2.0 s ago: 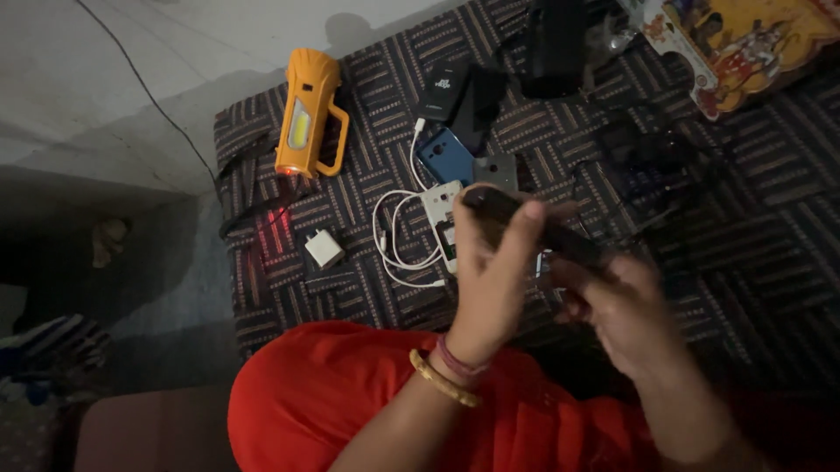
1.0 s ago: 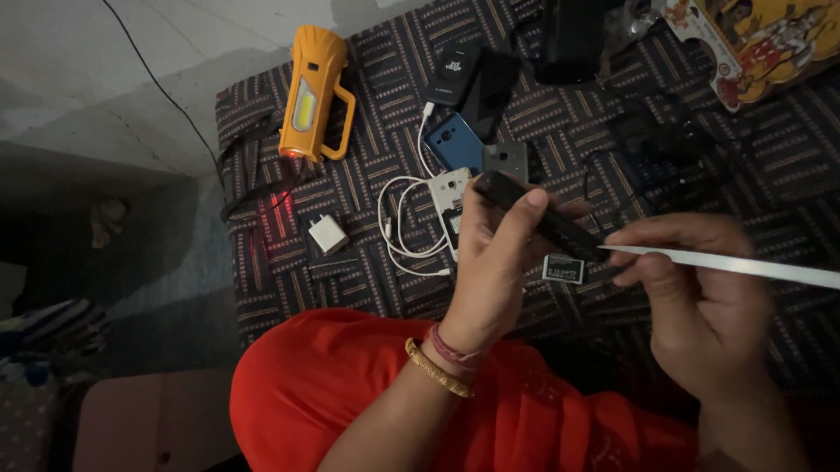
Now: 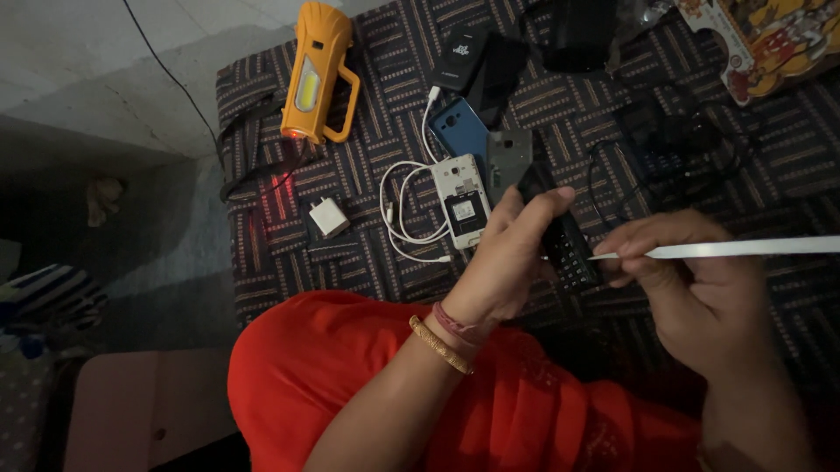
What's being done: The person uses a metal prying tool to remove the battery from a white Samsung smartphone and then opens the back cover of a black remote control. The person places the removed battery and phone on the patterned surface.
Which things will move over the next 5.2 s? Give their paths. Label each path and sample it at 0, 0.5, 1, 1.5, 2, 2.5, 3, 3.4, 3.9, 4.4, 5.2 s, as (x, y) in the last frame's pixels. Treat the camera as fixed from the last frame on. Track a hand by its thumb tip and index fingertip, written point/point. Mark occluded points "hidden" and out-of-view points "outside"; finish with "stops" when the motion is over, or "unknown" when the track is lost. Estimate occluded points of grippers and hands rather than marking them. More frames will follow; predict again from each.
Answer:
black keypad phone: (556, 233) (542, 218) (531, 212) (522, 220) (533, 217) (543, 214) (547, 215) (542, 205) (537, 205) (539, 208) (517, 219)
black phone back cover: hidden hidden hidden hidden hidden hidden hidden hidden hidden (576, 200) (588, 183)
long metal tweezers: (722, 248) (702, 267) (671, 269) (645, 256) (648, 286) (661, 283) (696, 275) (785, 238) (759, 253) (648, 266) (659, 274)
left hand: (560, 191)/(559, 196) (556, 193)/(535, 176) (554, 194)/(520, 179) (554, 211)/(519, 186) (557, 208)/(524, 181) (567, 205)/(536, 173) (563, 208)/(542, 174) (550, 197)/(540, 170) (543, 189)/(535, 172) (544, 191)/(538, 180) (485, 159)/(567, 143)
right hand: (630, 254)/(624, 249) (604, 243)/(600, 247) (598, 231)/(597, 229) (582, 231)/(582, 231) (593, 236)/(600, 229) (604, 229)/(606, 229) (603, 233)/(604, 229) (683, 222)/(669, 216) (713, 213)/(679, 202) (585, 244)/(595, 209) (604, 227)/(602, 203)

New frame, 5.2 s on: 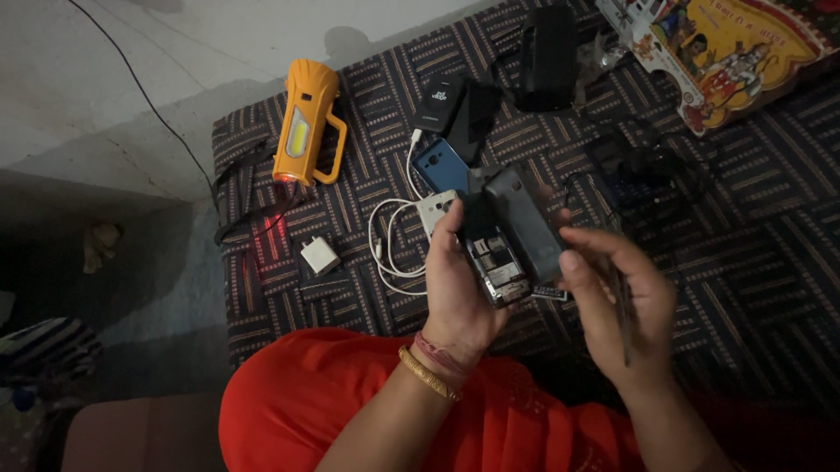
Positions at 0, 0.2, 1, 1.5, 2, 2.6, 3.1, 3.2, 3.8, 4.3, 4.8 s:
black keypad phone: (490, 252) (490, 250) (493, 265) (504, 257) (494, 242) (517, 243) (520, 250) (520, 249) (512, 238) (504, 237) (502, 233)
black phone back cover: (528, 223) (530, 219) (581, 214) (571, 220) stops
long metal tweezers: (619, 296) (631, 291) (619, 259) (614, 246) hidden hidden (612, 274) (607, 285) (630, 269) (622, 273) (607, 277)
left hand: (457, 200)/(528, 183) (440, 199)/(525, 183) (453, 224)/(502, 220) (491, 230)/(515, 227) (463, 217)/(503, 214) (473, 209)/(525, 203) (480, 212)/(524, 195) (480, 213)/(525, 195) (468, 204)/(511, 185) (458, 203)/(503, 179) (451, 204)/(491, 176)
right hand: (567, 255)/(565, 234) (579, 246)/(573, 231) (601, 252)/(603, 239) (593, 239)/(600, 225) (498, 284)/(515, 240) (519, 278)/(532, 238) (596, 251)/(568, 245) (567, 257)/(556, 262) (601, 241)/(581, 249) (590, 246)/(570, 275) (589, 249)/(564, 265)

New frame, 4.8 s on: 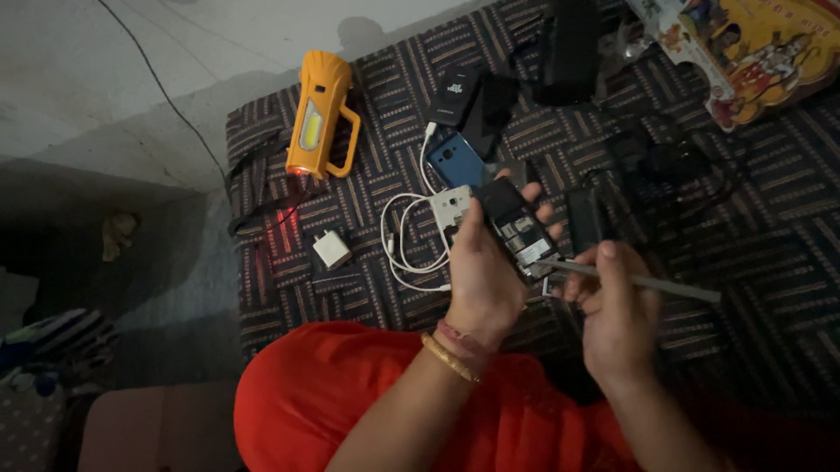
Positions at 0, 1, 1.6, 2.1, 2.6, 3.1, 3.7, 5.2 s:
black keypad phone: (518, 229) (544, 208) (546, 243) (556, 220) (552, 212) (565, 222) (558, 209) (558, 209)
long metal tweezers: (629, 278) (615, 281) (567, 293) hidden hidden hidden (675, 270) hidden
black charger with cable: (675, 161) (675, 161) (675, 161) (675, 161) (675, 161) (675, 161) (675, 161) (755, 235)
left hand: (468, 199)/(509, 171) (527, 216)/(500, 163) (536, 240)/(520, 214) (566, 235)/(552, 211) (571, 261)/(566, 236) (582, 264)/(576, 234) (577, 315)/(572, 285) (566, 323)/(561, 283)
right hand: (611, 249)/(583, 265) (566, 259)/(580, 231) (550, 293)/(564, 265) (579, 308)/(577, 273) (572, 320)/(579, 311) (760, 282)/(782, 285) (651, 288)/(654, 244) outside

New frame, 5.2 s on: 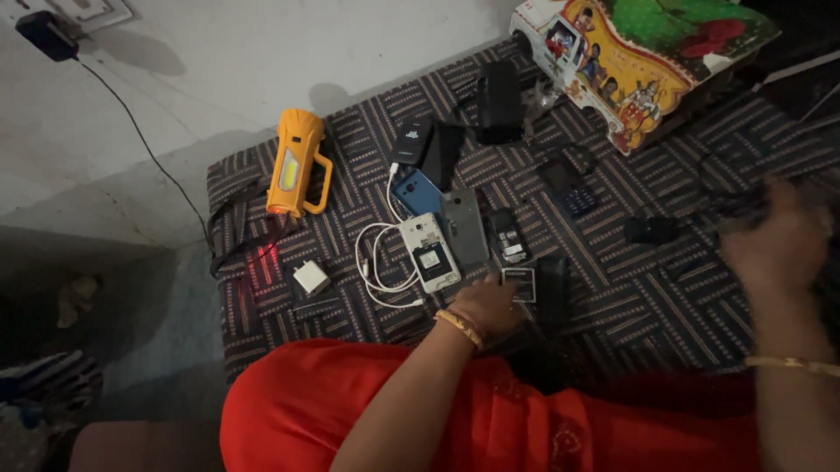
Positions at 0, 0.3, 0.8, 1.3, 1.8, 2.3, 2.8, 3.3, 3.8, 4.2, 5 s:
black phone back cover: (553, 290) (553, 290) (546, 289) (535, 225) hidden hidden hidden (553, 204) stops
long metal tweezers: hidden (748, 200) (563, 287) (579, 241) (576, 200) (600, 208) (636, 220) (695, 241) (670, 258) (636, 258) (637, 274)
dark blue keypad phone: (567, 187) (567, 187) (567, 187) (567, 187) (560, 178) (550, 163) (502, 211) (524, 226) (553, 235) (554, 237) (527, 214)
left hand: (521, 313)/(514, 284) (519, 313)/(509, 285) (516, 309)/(508, 300) (526, 305)/(518, 283) (530, 254)/(515, 222) (511, 205)/(507, 201) (492, 210)/(513, 216) (505, 224)/(529, 217) (523, 223)/(567, 224) (531, 230)/(562, 235) (507, 212)/(539, 220)
right hand: (743, 227)/(775, 191) (730, 203)/(741, 183) (552, 322)/(540, 281) (550, 250)/(559, 231) (563, 204)/(581, 179) (564, 154)/(560, 172) (541, 222)/(524, 233) (700, 225)/(624, 227) (668, 246)/(635, 249) (628, 250)/(606, 243) (632, 267)/(608, 256)

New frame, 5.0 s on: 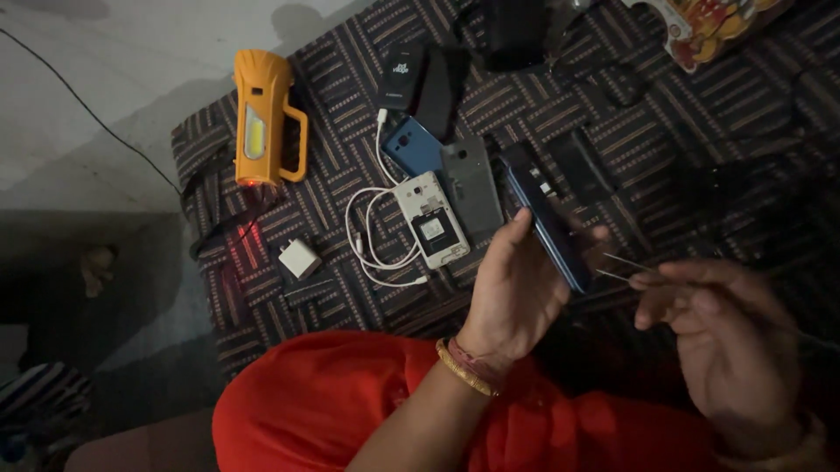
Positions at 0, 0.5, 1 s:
long metal tweezers: (715, 299) (706, 330) (713, 328)
dark blue keypad phone: (547, 227) (539, 234) (533, 238)
left hand: (517, 210)/(566, 221) (522, 215)/(546, 203) (529, 225)/(526, 194)
right hand: (709, 288)/(670, 265) (675, 308)/(646, 288) (671, 303)/(646, 287)

